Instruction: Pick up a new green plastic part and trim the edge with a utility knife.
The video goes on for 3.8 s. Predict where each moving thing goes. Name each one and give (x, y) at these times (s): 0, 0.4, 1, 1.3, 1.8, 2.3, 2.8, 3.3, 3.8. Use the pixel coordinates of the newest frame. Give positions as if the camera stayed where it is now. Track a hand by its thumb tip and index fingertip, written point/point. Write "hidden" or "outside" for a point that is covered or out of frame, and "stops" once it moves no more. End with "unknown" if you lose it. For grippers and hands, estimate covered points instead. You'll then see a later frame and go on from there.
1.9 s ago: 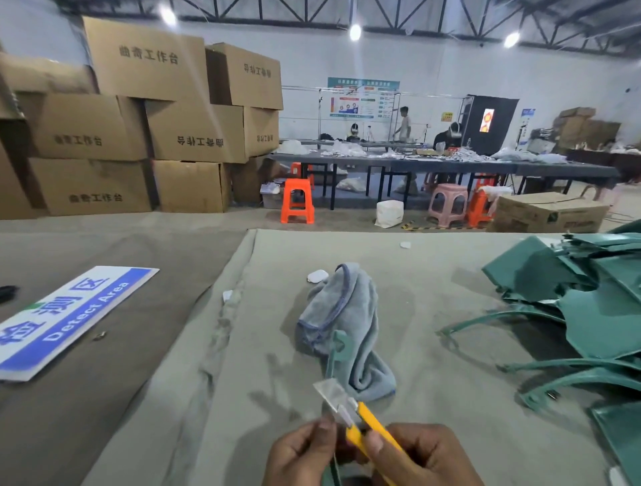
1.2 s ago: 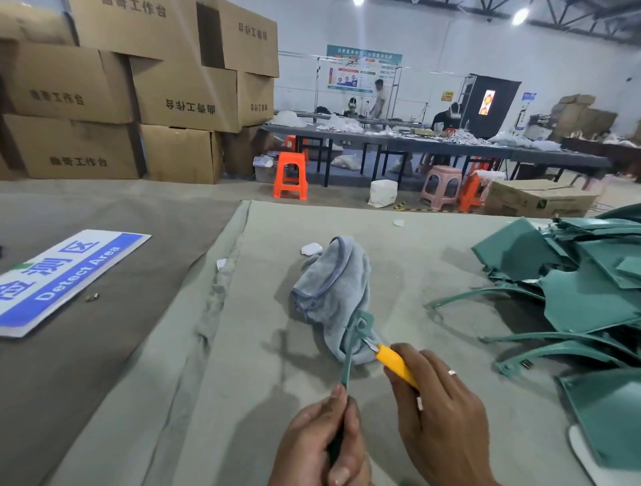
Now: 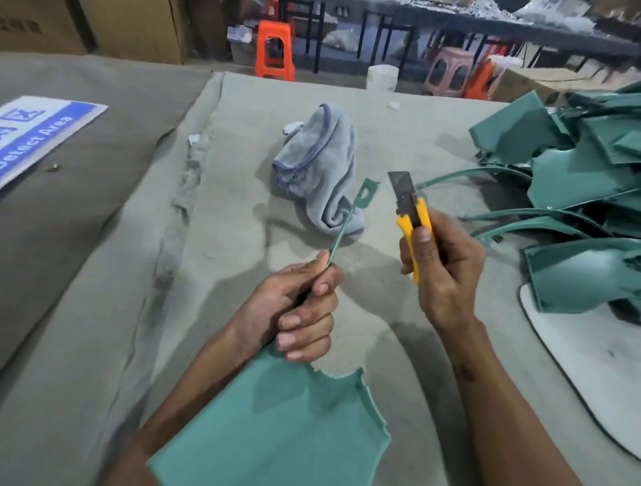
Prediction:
green plastic part with curved arm: (280, 416) (287, 420) (298, 307) (313, 271) (321, 226) (321, 234) (311, 222) (303, 219) (311, 213)
yellow utility knife: (413, 222) (399, 224) (362, 240) (393, 220) (415, 202) (376, 219) (344, 218) (369, 205) (363, 236)
left hand: (335, 258)/(334, 293) (341, 260)/(339, 294) (191, 201)/(226, 205) (226, 193)/(270, 183) (316, 253)/(327, 240) (316, 254)/(327, 239) (316, 248)/(328, 251) (301, 240)/(306, 246) (306, 242)/(315, 259)
right hand: (423, 219)/(404, 210) (409, 218)/(386, 221) (338, 267)/(328, 258) (352, 256)/(349, 229) (411, 205)/(407, 210) (383, 222)/(382, 205) (359, 232)/(347, 209) (380, 221)/(388, 188) (372, 224)/(365, 190)

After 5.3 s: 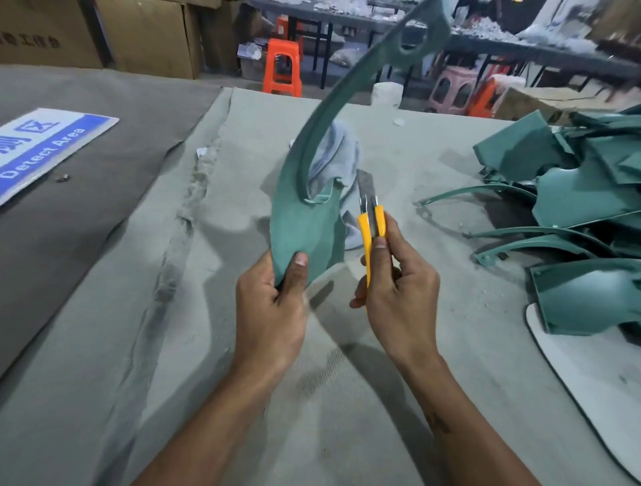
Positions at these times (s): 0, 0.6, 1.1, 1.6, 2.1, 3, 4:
green plastic part with curved arm: (306, 225) (286, 230) (278, 232) (303, 254) (314, 227) (312, 229) (326, 249)
yellow utility knife: (372, 228) (363, 261) (374, 267) (375, 272) (378, 250) (404, 241) (429, 245)
left hand: (300, 251)/(313, 260) (281, 253)/(289, 234) (264, 250)/(276, 235) (281, 275)/(284, 268) (284, 254)/(272, 213) (303, 262)/(312, 239) (297, 286)/(312, 260)
right hand: (381, 237)/(385, 201) (371, 247)/(362, 217) (375, 250)/(359, 226) (370, 235)/(348, 255) (342, 253)/(345, 248) (418, 239)/(404, 230) (440, 242)/(430, 231)

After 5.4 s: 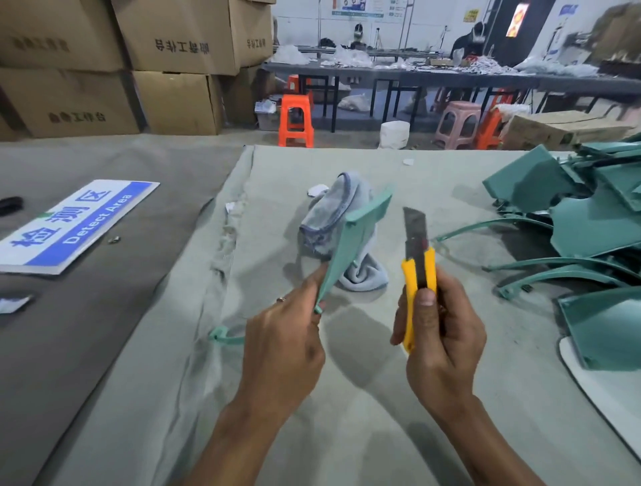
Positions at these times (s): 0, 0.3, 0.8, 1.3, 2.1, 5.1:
green plastic part with curved arm: (351, 240) (351, 249) (355, 271) (359, 277) (368, 276) (305, 292)
yellow utility knife: (419, 279) (406, 285) (408, 286) (406, 280) (415, 294) (330, 323)
left hand: (309, 312)/(326, 265) (313, 320)/(331, 276) (325, 328)/(338, 284) (326, 324)/(340, 299) (310, 338)/(345, 287) (315, 305)/(323, 311)
right hand: (431, 288)/(416, 264) (415, 290)/(398, 272) (407, 292)/(395, 277) (404, 285)/(392, 277) (421, 279)/(396, 285) (337, 323)/(334, 298)

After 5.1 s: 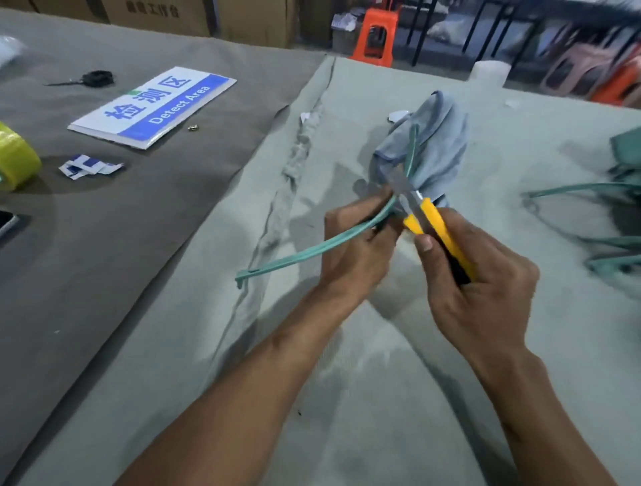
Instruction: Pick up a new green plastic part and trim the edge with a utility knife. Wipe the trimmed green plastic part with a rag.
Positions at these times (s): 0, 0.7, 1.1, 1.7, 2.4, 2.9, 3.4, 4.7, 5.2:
green plastic part with curved arm: (389, 205) (412, 212) (418, 209) (422, 204) (439, 225) (485, 164) (415, 192) (355, 164) (379, 190)
yellow utility knife: (433, 228) (481, 227) (520, 211) (569, 254) (592, 285) stops
gray-blue rag: (426, 148) (426, 148) (426, 148) (426, 148) (426, 148) (426, 148) (426, 148) (390, 134) (458, 111)
left hand: (395, 222)/(404, 229) (415, 220)/(426, 213) (412, 218)/(428, 210) (406, 211)/(398, 206) (439, 192)/(409, 158) (445, 188)/(433, 179) (427, 208)/(437, 181) (370, 198)/(386, 173) (350, 178)/(377, 176)
right hand: (425, 238)/(425, 214) (481, 229)/(483, 204) (518, 223)/(530, 195) (568, 278)/(576, 254) (442, 238)/(464, 207) (510, 224)/(493, 200) (444, 261)/(424, 200) (385, 189)/(411, 134) (446, 164)/(495, 117)

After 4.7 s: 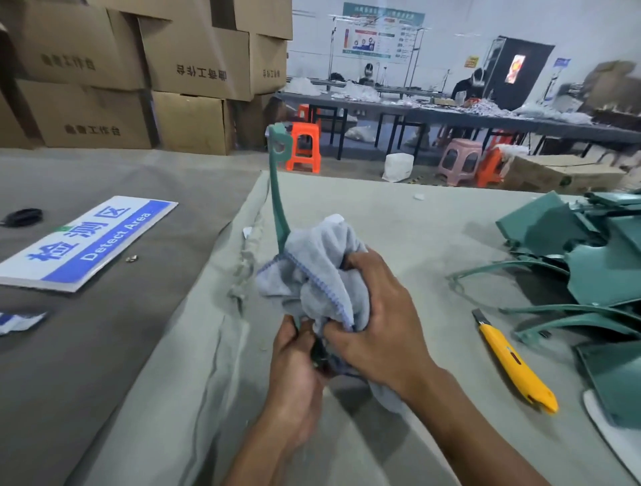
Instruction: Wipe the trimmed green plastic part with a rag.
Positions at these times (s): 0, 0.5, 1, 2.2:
green plastic part with curved arm: (295, 291) (322, 310) (312, 299) (320, 302)
gray-blue rag: (320, 276) (371, 257) (299, 288) (444, 291)
left hand: (315, 319)/(325, 297) (293, 306)/(319, 296) (302, 317)/(299, 292) (304, 309)/(296, 300)
right hand: (326, 319)/(340, 267) (373, 294)/(401, 253) (304, 335)/(309, 289) (466, 222)/(460, 224)

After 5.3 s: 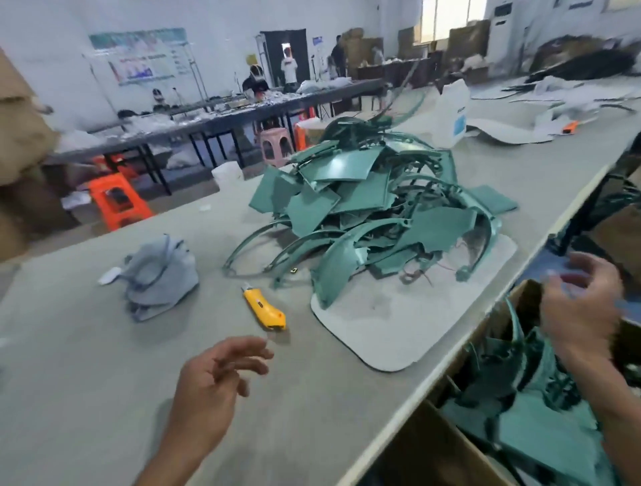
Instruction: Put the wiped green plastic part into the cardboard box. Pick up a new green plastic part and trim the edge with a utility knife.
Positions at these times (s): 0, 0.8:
green plastic part with curved arm: (339, 266) (231, 256)
left hand: (233, 389)/(264, 351) (198, 394)/(159, 331)
right hand: (550, 270)/(561, 260) (193, 305)/(228, 314)

